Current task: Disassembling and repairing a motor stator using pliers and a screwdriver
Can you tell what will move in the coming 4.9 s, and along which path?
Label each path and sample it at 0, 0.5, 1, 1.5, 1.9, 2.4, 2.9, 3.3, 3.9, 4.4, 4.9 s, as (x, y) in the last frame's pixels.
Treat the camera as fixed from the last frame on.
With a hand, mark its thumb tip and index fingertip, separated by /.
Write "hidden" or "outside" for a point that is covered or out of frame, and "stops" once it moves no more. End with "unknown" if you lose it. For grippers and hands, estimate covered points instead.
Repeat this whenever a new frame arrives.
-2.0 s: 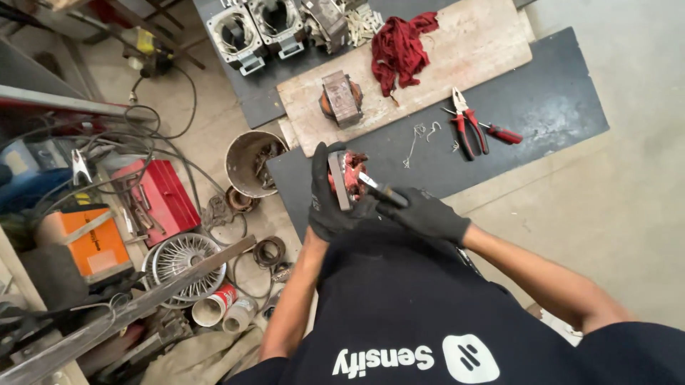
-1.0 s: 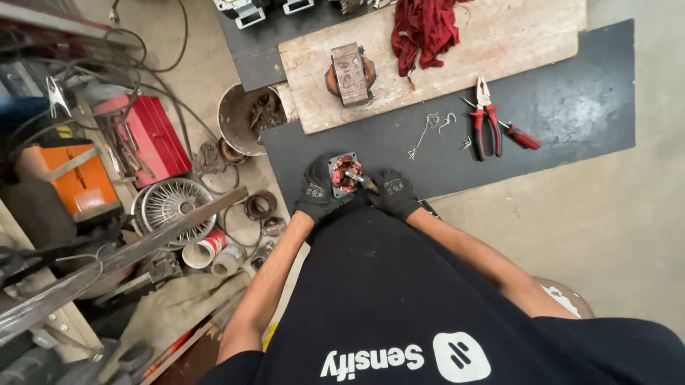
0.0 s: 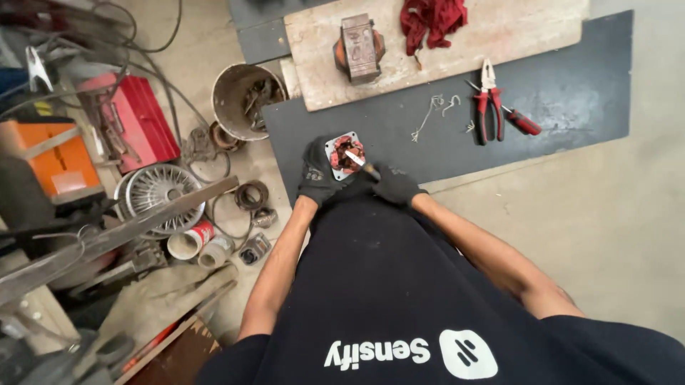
diagonal cutters with black and yellow handles: (369, 169) (383, 186) (373, 176) (369, 168) (398, 153) (366, 176) (359, 171) (360, 171) (354, 169) stops
left hand: (367, 168)/(360, 139) (359, 173)/(329, 132) (353, 179)/(322, 134) (343, 163)/(331, 138) (343, 152)/(329, 137) (341, 155)/(333, 139) (341, 156)/(337, 145) stops
right hand: (366, 182)/(373, 167) (381, 198)/(389, 185) (370, 190)/(381, 182) (357, 186)/(370, 178) (384, 171)/(397, 160) (364, 193)/(372, 181) (354, 191)/(359, 186) (353, 191)/(360, 185) (338, 182)/(365, 182) (346, 179)/(361, 182) (342, 183)/(354, 193)

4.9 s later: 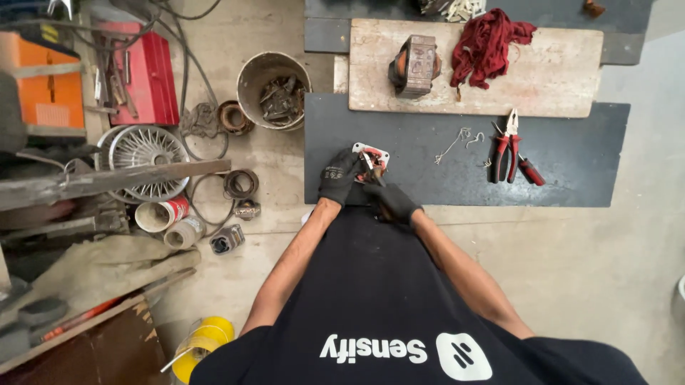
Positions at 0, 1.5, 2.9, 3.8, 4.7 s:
square motor stator with red and copper windings: (369, 163) (365, 161) (427, 199) (420, 196) (420, 188)
diagonal cutters with black and yellow handles: (377, 175) (371, 175) (462, 218) (472, 228) (465, 216)
left hand: (361, 163)/(359, 153) (382, 180)/(364, 186) (456, 185)/(429, 130) (434, 178)/(417, 125) (417, 172)/(417, 121)
right hand: (362, 185)/(370, 198) (365, 192)/(367, 189) (463, 233)/(474, 213) (473, 244)/(478, 235) (460, 249)/(466, 216)

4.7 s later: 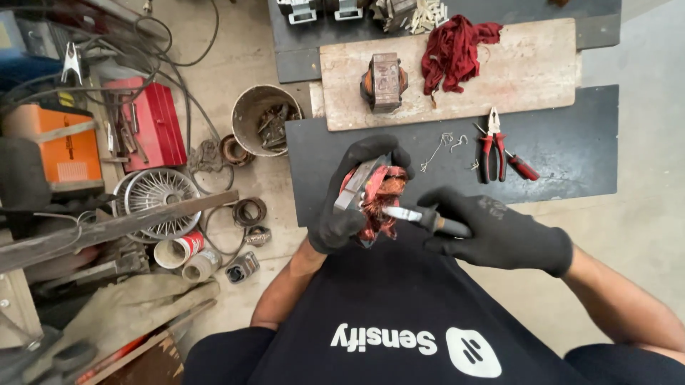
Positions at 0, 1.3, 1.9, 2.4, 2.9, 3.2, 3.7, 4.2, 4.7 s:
square motor stator with red and copper windings: (370, 199) (343, 192) (336, 192) (353, 178) (344, 169) (363, 175) (377, 187) (361, 196) (347, 175)
diagonal cutters with black and yellow handles: (430, 220) (404, 173) stops
red-handled screwdriver: (513, 159) (513, 159) (530, 177) (443, 233) (422, 206) (415, 197) (424, 202) (562, 113) (451, 218)
left hand: (357, 185)/(358, 135) (333, 184)/(371, 141) (302, 179)/(335, 124) (312, 170)/(357, 119) (314, 168)/(337, 112) (335, 164)/(346, 113) (332, 170)/(337, 131) (345, 155)/(337, 124) (348, 135)/(333, 111)
right hand: (427, 254)/(431, 220) (444, 173)/(455, 161) (531, 183)/(540, 185) (451, 250)/(444, 217) (422, 215)/(418, 193) (417, 209)/(412, 182) (428, 214)/(425, 191) (545, 126)/(553, 110) (455, 232)/(448, 209)

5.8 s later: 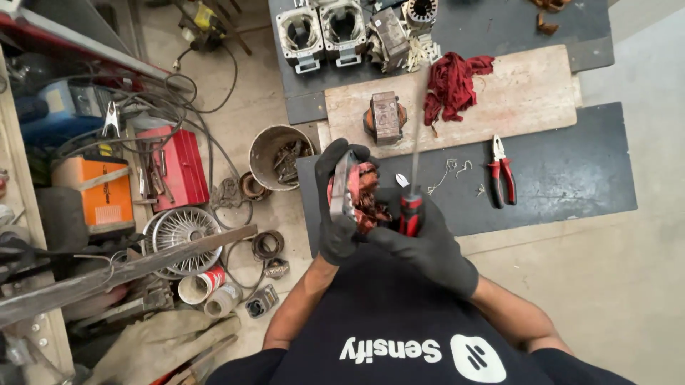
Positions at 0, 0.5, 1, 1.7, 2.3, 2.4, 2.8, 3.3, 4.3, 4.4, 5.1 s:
square motor stator with red and copper windings: (354, 194) (338, 188) (365, 187) (403, 209) (363, 273) (356, 282) (345, 294) (358, 279) (359, 274) (360, 272) (353, 267)
red-handled screwdriver: (412, 197) (415, 195) (411, 187) (469, 211) (423, 362) (410, 377) (393, 376) (394, 354) (387, 337) (386, 326) (382, 324)
left hand: (358, 177)/(334, 159) (360, 171)/(334, 154) (361, 161)/(329, 141) (422, 244)/(380, 174) (353, 295)/(376, 237) (346, 304)/(372, 247) (325, 310)/(371, 267) (334, 306)/(382, 253) (349, 299)/(390, 251) (349, 301)/(389, 249) (327, 312)/(368, 230)
right hand: (371, 230)/(385, 209) (362, 202)/(395, 219) (363, 217)/(387, 205) (432, 219)/(438, 217) (417, 383)/(418, 355) outside/(407, 366) outside/(386, 365) (381, 363)/(389, 341) (387, 336)/(380, 319) (382, 326)/(378, 319) (377, 326)/(375, 328)

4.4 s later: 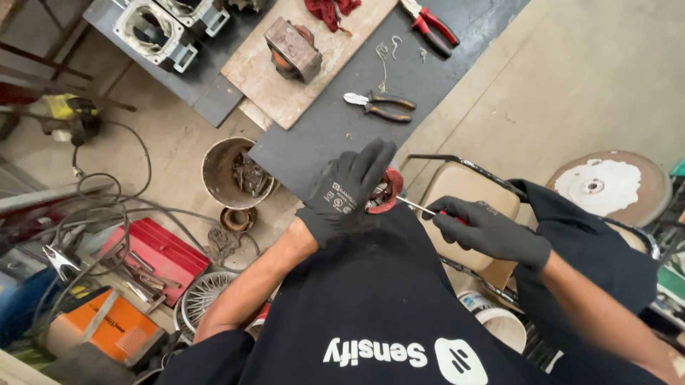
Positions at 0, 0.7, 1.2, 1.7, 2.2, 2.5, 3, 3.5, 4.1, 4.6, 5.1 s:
square motor stator with red and copper windings: (382, 189) (374, 185) (368, 180) (369, 168) (378, 176) (373, 184) (368, 183) (374, 178) stops
red-handled screwdriver: (439, 215) (434, 217) (441, 218) (419, 201) (390, 207) (384, 212) (365, 213) (376, 203) (375, 206) (382, 197) (379, 189)
left hand: (392, 223)/(392, 148) (381, 240)/(361, 142) (378, 204)/(352, 126) (383, 203)/(352, 127) (373, 195)/(377, 149) (370, 194)/(377, 158) (355, 161)/(350, 162) (362, 160)/(359, 168) (362, 159)/(361, 167) (357, 164)/(338, 147) (356, 169)/(345, 145)
right hand: (436, 216)/(427, 216) (432, 221)/(431, 225) (435, 221)/(435, 221) (415, 197)/(415, 209) (390, 207)/(389, 213) (382, 209)/(379, 216) (361, 235)/(364, 212) (374, 203)/(369, 228) (372, 207)/(368, 231) (382, 203)/(378, 222) (376, 196)/(367, 217)

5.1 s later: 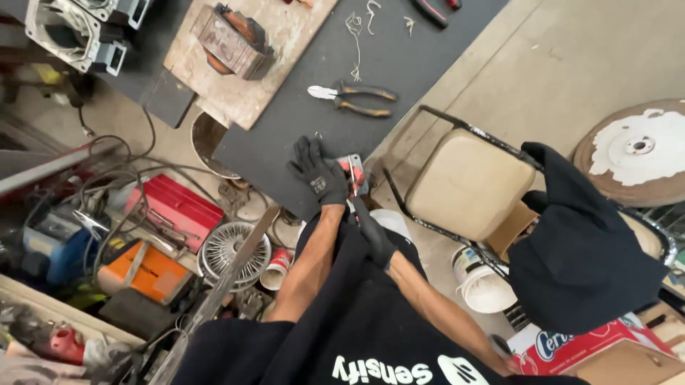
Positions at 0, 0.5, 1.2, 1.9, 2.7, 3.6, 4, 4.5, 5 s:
red-handled screwdriver: (354, 195) (354, 200) (338, 177) (378, 86) (383, 58) stops
combination pliers with red and black handles: (436, 9) (436, 9) (436, 9) (436, 9) (418, 7) (378, 212) (376, 211) (375, 213) (368, 213)
left hand: (333, 167)/(317, 144) (330, 168)/(318, 147) (342, 165)/(336, 165) (336, 166)/(335, 169) (316, 164)/(322, 165) (319, 165)/(321, 163) (317, 167)/(317, 163) (320, 164)/(320, 162) (334, 140)/(317, 138)
right hand: (348, 206)/(342, 222) (337, 225)/(347, 206) (333, 169)/(347, 188) (383, 91)/(381, 81) (413, 10)/(429, 3) (386, 240)/(385, 211) (380, 230)/(389, 218) (369, 217)/(373, 225) (363, 218)/(371, 214)

